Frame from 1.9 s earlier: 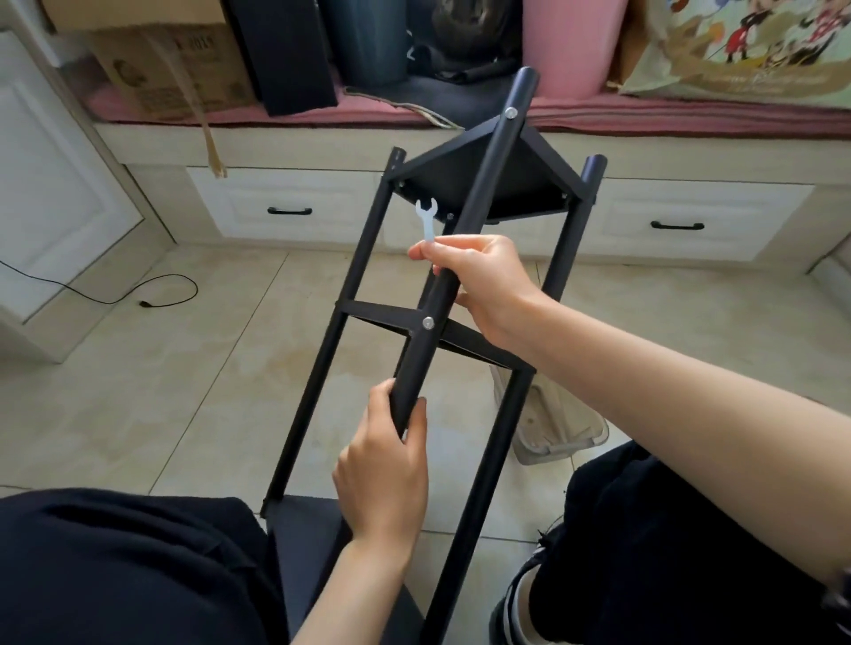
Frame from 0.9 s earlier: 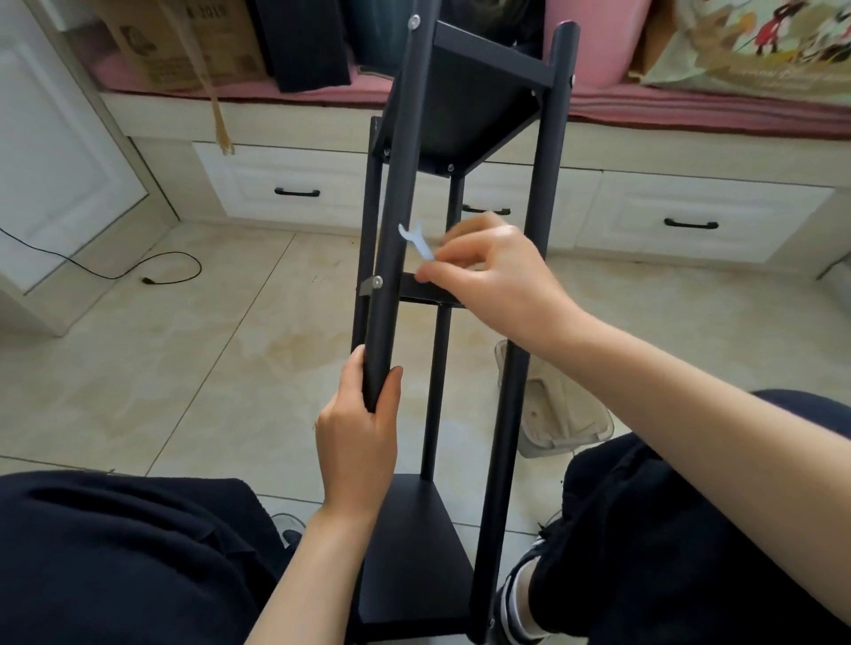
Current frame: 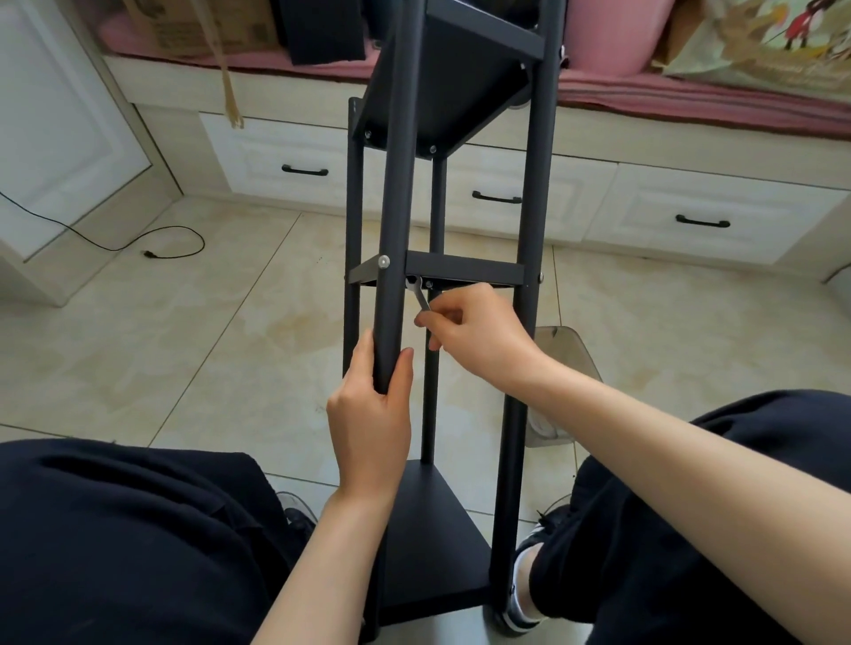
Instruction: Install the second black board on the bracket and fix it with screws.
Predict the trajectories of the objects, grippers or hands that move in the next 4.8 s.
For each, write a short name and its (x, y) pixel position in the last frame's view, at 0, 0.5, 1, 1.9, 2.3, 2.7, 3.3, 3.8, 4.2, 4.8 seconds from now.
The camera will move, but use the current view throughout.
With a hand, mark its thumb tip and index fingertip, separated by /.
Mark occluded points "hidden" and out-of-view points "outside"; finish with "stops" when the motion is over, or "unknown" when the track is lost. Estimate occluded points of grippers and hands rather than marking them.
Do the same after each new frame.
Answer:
black three-tier shelf: (441, 273) (443, 273) (448, 273) (444, 271) (440, 269) (439, 270) (444, 272) (444, 272) (441, 269) (459, 274)
small silver wrench: (422, 298) (424, 298) (434, 300) (418, 284) (418, 284) (424, 297) (423, 286) (415, 283) (417, 282) (446, 302)
right hand: (424, 310)/(414, 318) (425, 304)/(409, 307) (436, 313)/(419, 317) (417, 289)/(408, 285) (415, 293)/(400, 296) (429, 314)/(414, 330) (426, 294)/(412, 307) (417, 294)/(407, 288) (415, 290)/(403, 293) (449, 315)/(436, 333)

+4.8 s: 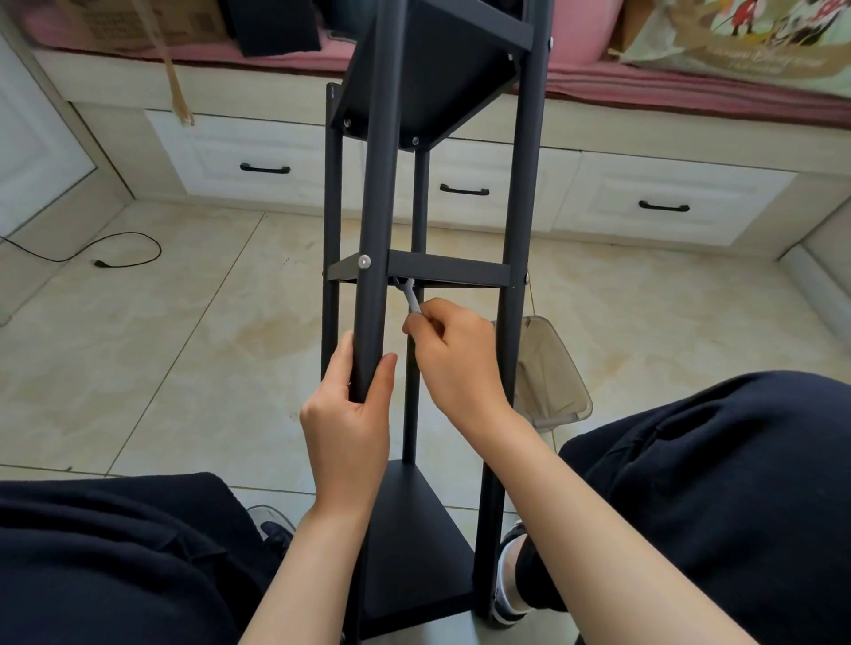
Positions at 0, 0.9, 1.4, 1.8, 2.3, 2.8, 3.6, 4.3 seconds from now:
black three-tier shelf: (423, 270) (429, 272) (433, 274) (426, 274) (434, 270) (444, 271) (420, 270) (433, 271)
small silver wrench: (412, 299) (411, 290) (411, 288) (424, 293) (440, 300) (457, 307) (528, 390) hidden
left hand: (388, 356)/(371, 324) (390, 357)/(373, 326) (392, 359)/(375, 327) (385, 360)/(360, 324) (391, 356)/(369, 324) (411, 357)/(382, 320) (394, 353)/(368, 321) (412, 359)/(394, 325)
right hand: (416, 312)/(404, 332) (419, 297)/(406, 308) (412, 297)/(403, 291) (392, 283)/(381, 281) (397, 289)/(388, 287) (452, 324)/(440, 319) (531, 397)/(528, 400) (541, 286)/(516, 283)

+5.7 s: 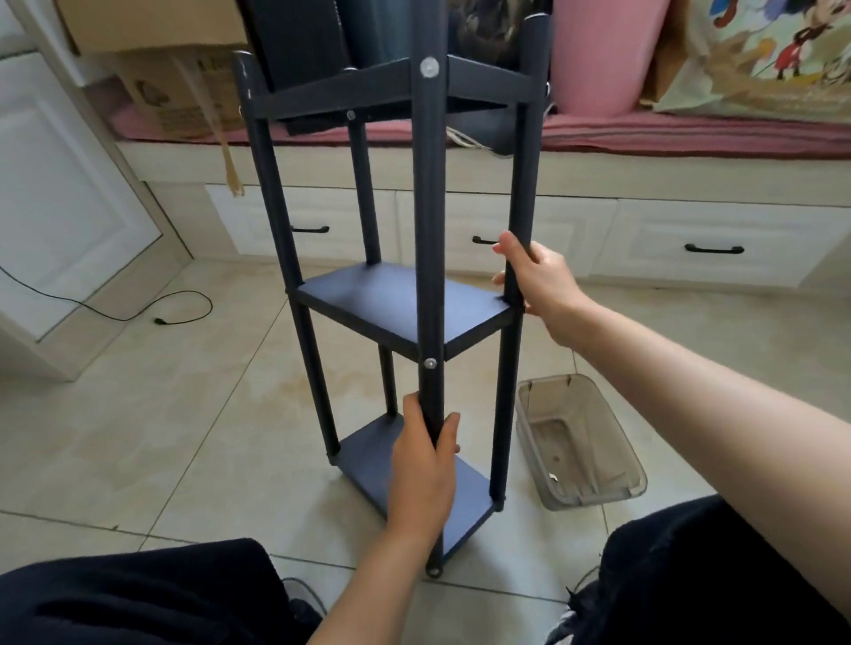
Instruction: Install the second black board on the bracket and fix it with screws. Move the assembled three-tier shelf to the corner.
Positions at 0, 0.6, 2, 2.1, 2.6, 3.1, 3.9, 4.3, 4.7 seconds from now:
black three-tier shelf: (403, 309) (430, 318) (390, 260) (389, 244) (386, 154) (383, 104) (360, 30) outside hidden
left hand: (453, 412)/(445, 408) (507, 425)/(509, 416) (281, 165)/(276, 160) (286, 160)/(282, 151) (295, 115)/(297, 124) (290, 80)/(298, 105) (241, 35)/(229, 17) outside unknown
right hand: (499, 231)/(492, 262) (499, 227)/(504, 224) (487, 183)/(486, 164) (484, 169)/(486, 145) (471, 88)/(485, 107) (477, 49)/(483, 96) (490, 24)/(486, 19) outside unknown

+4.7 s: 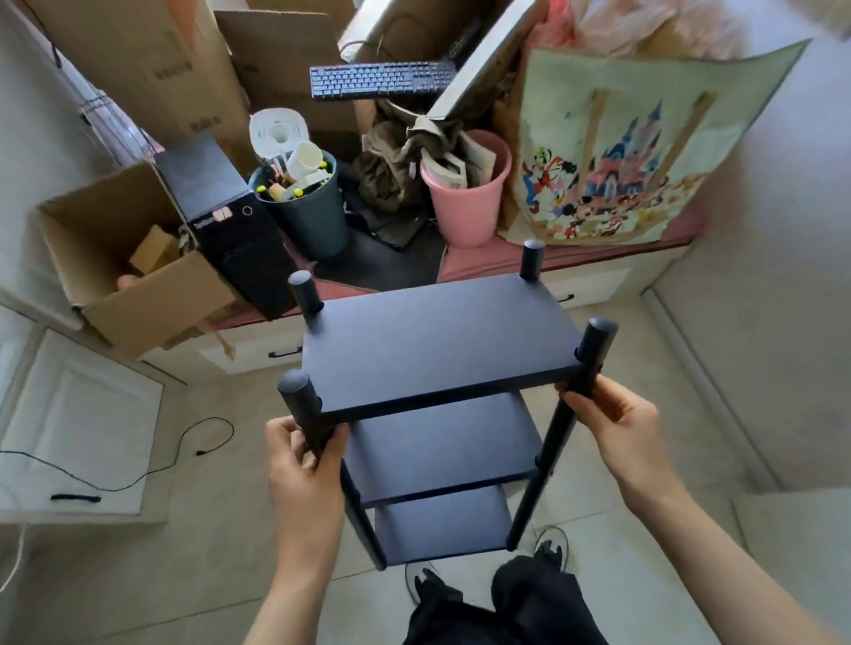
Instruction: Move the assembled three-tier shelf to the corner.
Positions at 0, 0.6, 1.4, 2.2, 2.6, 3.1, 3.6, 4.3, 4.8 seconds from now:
black three-tier shelf: (441, 419) (764, 428) (845, 278) (843, 194) (810, 207) (766, 240) (744, 258) (733, 262) (734, 260)
left hand: (337, 424)/(319, 435) (653, 400)/(663, 398) (756, 240)/(766, 228) (764, 177)/(784, 147) (737, 195)/(740, 188) (711, 228)/(727, 213) (680, 244)/(681, 240) (697, 241)/(685, 234) (720, 214)/(702, 223)
right hand: (567, 395)/(563, 373) outside outside outside outside (809, 279)/(803, 280) (770, 296)/(774, 287) (769, 294)/(769, 302) (824, 276)/(787, 285)

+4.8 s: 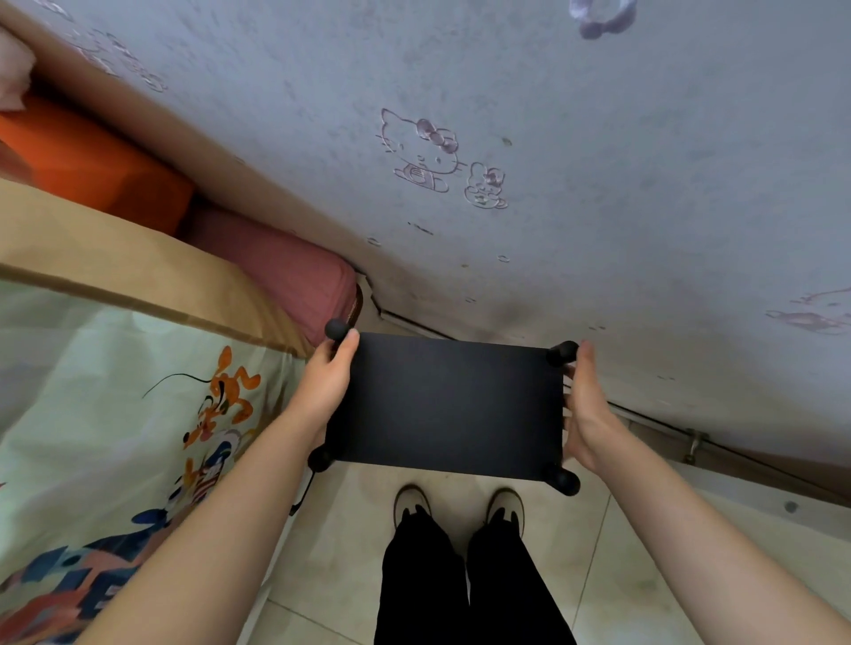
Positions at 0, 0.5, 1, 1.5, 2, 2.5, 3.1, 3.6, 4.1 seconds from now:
black three-tier shelf: (447, 406) (455, 398) (464, 426) (452, 405) (439, 367) (431, 353) (430, 351) (438, 344) (442, 348)
left hand: (349, 327)/(343, 331) (356, 301)/(357, 311) (349, 331)/(344, 345) (348, 304)/(359, 327) (335, 264)/(340, 298) (329, 261)/(335, 275) (309, 339)/(311, 331) (314, 340)/(321, 322) (317, 336)/(324, 320)
right hand: (584, 342)/(543, 366) (599, 352)/(549, 378) (606, 372)/(576, 388) (572, 372)/(551, 379) (551, 322)/(547, 338) (549, 300)/(535, 329) (530, 327)/(520, 346) (565, 305)/(528, 329) (530, 380)/(534, 396)

